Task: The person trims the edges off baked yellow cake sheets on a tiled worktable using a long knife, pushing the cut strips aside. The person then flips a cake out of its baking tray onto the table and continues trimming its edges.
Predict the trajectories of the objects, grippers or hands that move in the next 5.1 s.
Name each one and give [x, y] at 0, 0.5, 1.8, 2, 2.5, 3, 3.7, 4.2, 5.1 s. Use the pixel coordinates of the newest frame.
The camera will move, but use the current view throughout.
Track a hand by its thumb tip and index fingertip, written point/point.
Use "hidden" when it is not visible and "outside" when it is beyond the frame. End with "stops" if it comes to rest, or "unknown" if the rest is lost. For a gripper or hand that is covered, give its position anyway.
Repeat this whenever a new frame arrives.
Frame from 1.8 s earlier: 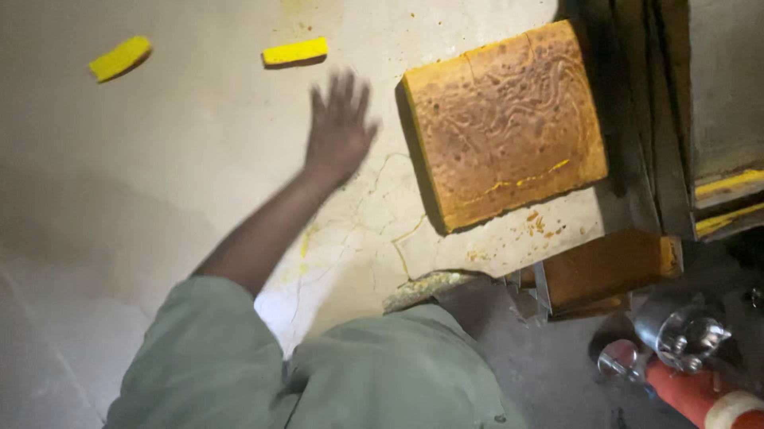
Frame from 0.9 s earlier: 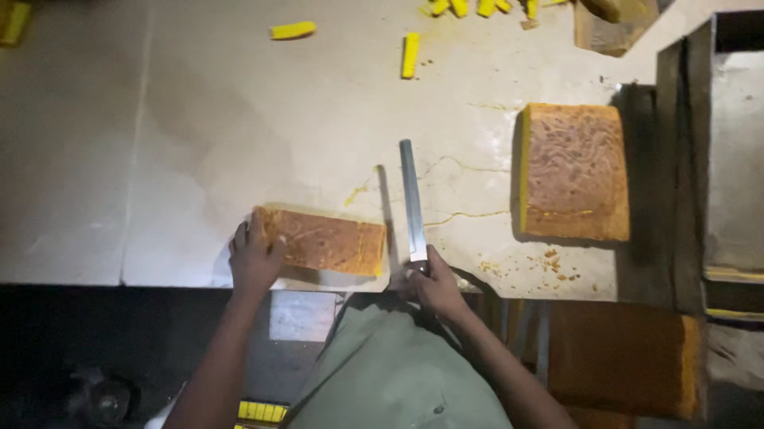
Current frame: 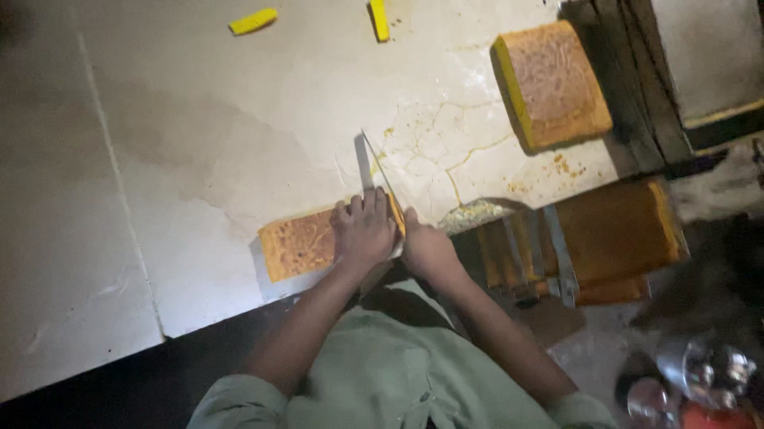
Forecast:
long knife: [387, 188] [396, 221] [401, 229] [386, 193] [404, 243] [374, 197] [363, 184] [375, 216] [468, 198]
left hand: [393, 221]/[377, 187] [393, 221]/[379, 190] [387, 214]/[372, 194] [384, 214]/[372, 188] [384, 216]/[371, 194] [376, 216]/[361, 187] [369, 214]/[353, 184] [369, 220]/[352, 189] [356, 176]/[350, 168]
right hand: [406, 241]/[412, 222] [419, 284]/[422, 266] [431, 300]/[427, 262] [415, 265]/[418, 244] [437, 320]/[433, 281] [401, 269]/[403, 231] [389, 260]/[393, 227] [396, 286]/[399, 255] [477, 263]/[482, 244]

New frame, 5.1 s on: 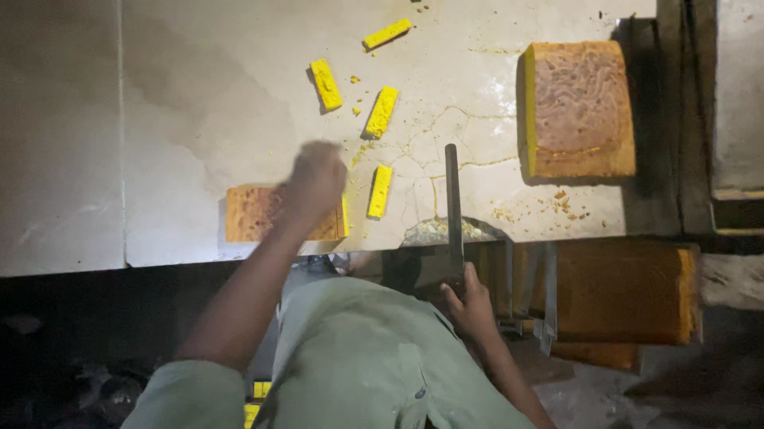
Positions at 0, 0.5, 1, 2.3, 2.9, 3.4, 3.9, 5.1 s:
long knife: [455, 214] [403, 228] [339, 179] [357, 258] [344, 249] [321, 168] [337, 190] [331, 225]
left hand: [339, 163]/[338, 153] [330, 194]/[323, 174] [332, 208]/[325, 171] [331, 211]/[324, 177] [324, 210]/[318, 175] [320, 206]/[310, 169] [317, 210]/[308, 172] [311, 209]/[298, 172]
right hand: [443, 284]/[456, 266] [412, 301]/[425, 279] [333, 256]/[345, 242] [358, 340]/[375, 304] [336, 333]/[358, 289] [320, 254]/[337, 223] [341, 266]/[354, 237] [337, 298]/[344, 262]

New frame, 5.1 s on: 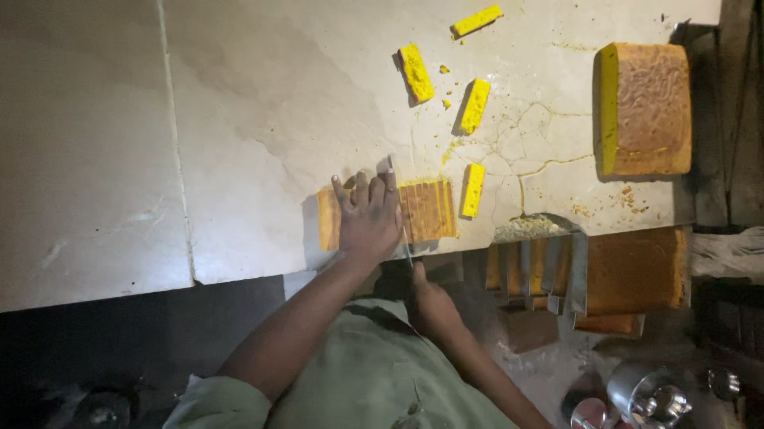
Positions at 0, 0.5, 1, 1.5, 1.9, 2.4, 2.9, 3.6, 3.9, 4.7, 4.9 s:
long knife: [402, 223] [414, 251] [389, 185] [383, 167] [394, 235] [393, 243] [364, 162] [360, 170] [374, 222] [368, 248] [358, 197]
left hand: [398, 209]/[385, 170] [392, 212]/[383, 175] [385, 207]/[373, 169] [381, 206]/[369, 166] [379, 211]/[367, 173] [373, 211]/[363, 174] [366, 208]/[357, 169] [359, 206]/[348, 168] [361, 207]/[348, 169] [350, 202]/[340, 164] [349, 204]/[338, 165]
right hand: [415, 298]/[421, 261] [412, 346]/[434, 308] [396, 270]/[407, 242] [385, 252]/[399, 222] [410, 320]/[414, 278] [410, 318]/[413, 290] [376, 260]/[385, 222] [371, 271]/[382, 228] [388, 290]/[396, 286] [381, 335]/[381, 268] [365, 274]/[384, 228]

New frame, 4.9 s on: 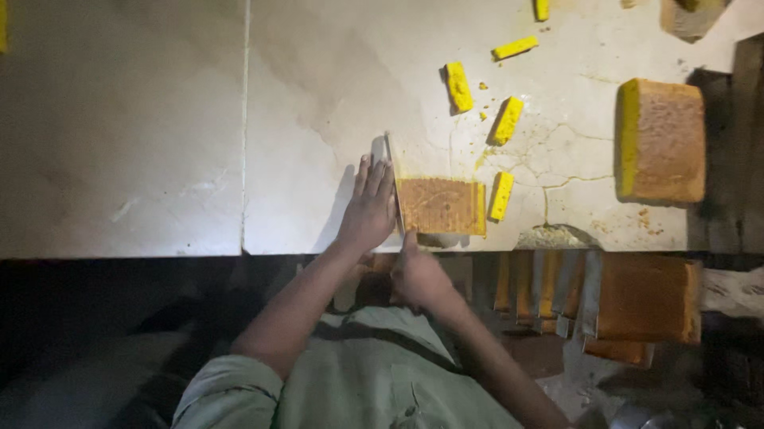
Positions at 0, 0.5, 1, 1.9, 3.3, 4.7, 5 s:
long knife: [396, 194] [410, 251] [389, 176] [401, 253] [372, 188] [520, 164] [506, 146]
thin yellow cake strip: hidden hidden hidden hidden hidden [340, 94] [436, 45]
left hand: [390, 198]/[386, 161] [391, 204]/[386, 168] [383, 202]/[379, 165] [381, 207]/[377, 168] [365, 210]/[358, 177] [395, 93]/[368, 50] [391, 178]/[386, 137]
right hand: [397, 266]/[417, 226] [406, 335]/[421, 295] [388, 268]/[401, 233] [399, 335]/[414, 296] [356, 262]/[373, 238] [502, 221]/[517, 206] [485, 198]/[496, 191]

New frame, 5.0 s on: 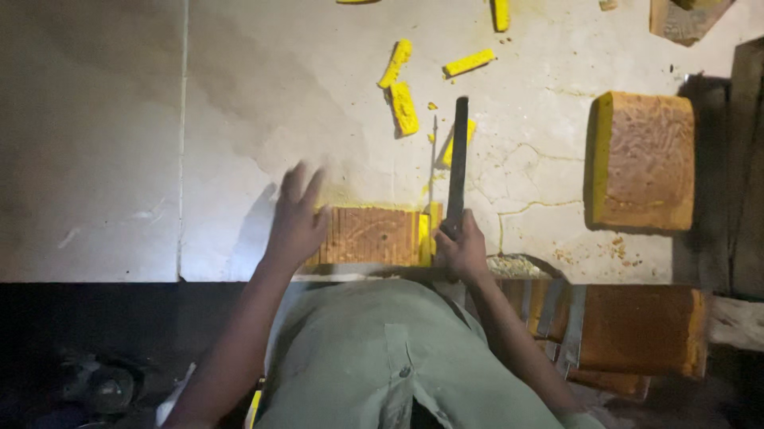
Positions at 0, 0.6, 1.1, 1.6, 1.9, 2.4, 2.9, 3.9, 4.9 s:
long knife: [458, 170] [471, 199] [445, 200] [239, 95] outside [384, 128] [416, 235] outside [619, 201]
long brown-topped cake block: [368, 236] [368, 236] [368, 236] [174, 164] outside hidden hidden hidden hidden
yellow cake strip: [436, 223] [436, 223] [436, 223] [436, 223] [436, 223] [436, 223] [467, 227] hidden hidden
left hand: [329, 207]/[320, 166] [279, 260]/[293, 225] [275, 251]/[299, 232] [130, 182]/[107, 145] outside [214, 218]/[212, 185] [292, 188]/[263, 160] [295, 180]/[262, 158] [598, 137]/[610, 102]
right hand: [436, 225]/[449, 217] [433, 243]/[450, 242] [413, 233]/[431, 231] [245, 181]/[234, 160] [39, 150]/[45, 146] [377, 185]/[381, 184] [468, 265]/[466, 234] [509, 2]/[514, 2] [583, 258]/[592, 257]

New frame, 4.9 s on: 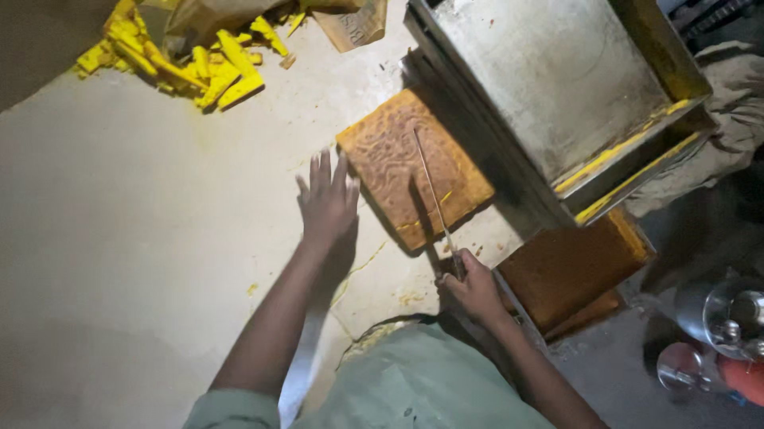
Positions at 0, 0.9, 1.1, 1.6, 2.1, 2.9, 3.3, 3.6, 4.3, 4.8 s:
long knife: [436, 200] [280, 267] [279, 251] [319, 359] [279, 334] [362, 347] [300, 356] [268, 335] [255, 337] [308, 368]
long brown-topped cake block: [392, 184] [252, 365] [246, 366] [224, 426] [228, 421] [227, 420] [229, 419] [228, 419] [231, 417] [237, 414]
yellow cake strip: hidden hidden hidden hidden hidden [289, 358] [186, 213] [186, 213] [186, 213] hidden
left hand: [360, 177]/[343, 143] [216, 388]/[161, 392] [303, 361]/[253, 319] [297, 418]/[253, 362] [285, 377]/[258, 350] [329, 404]/[329, 385] [276, 380]/[253, 352] [281, 376]/[258, 351] stops
right hand: [443, 275]/[452, 266] [333, 314]/[323, 313] [320, 308]/[315, 309] [356, 415]/[356, 391] [319, 388]/[323, 365] [384, 423]/[392, 406] [348, 416]/[339, 384] [319, 405]/[315, 371] [303, 401]/[303, 375] [352, 427]/[340, 394]

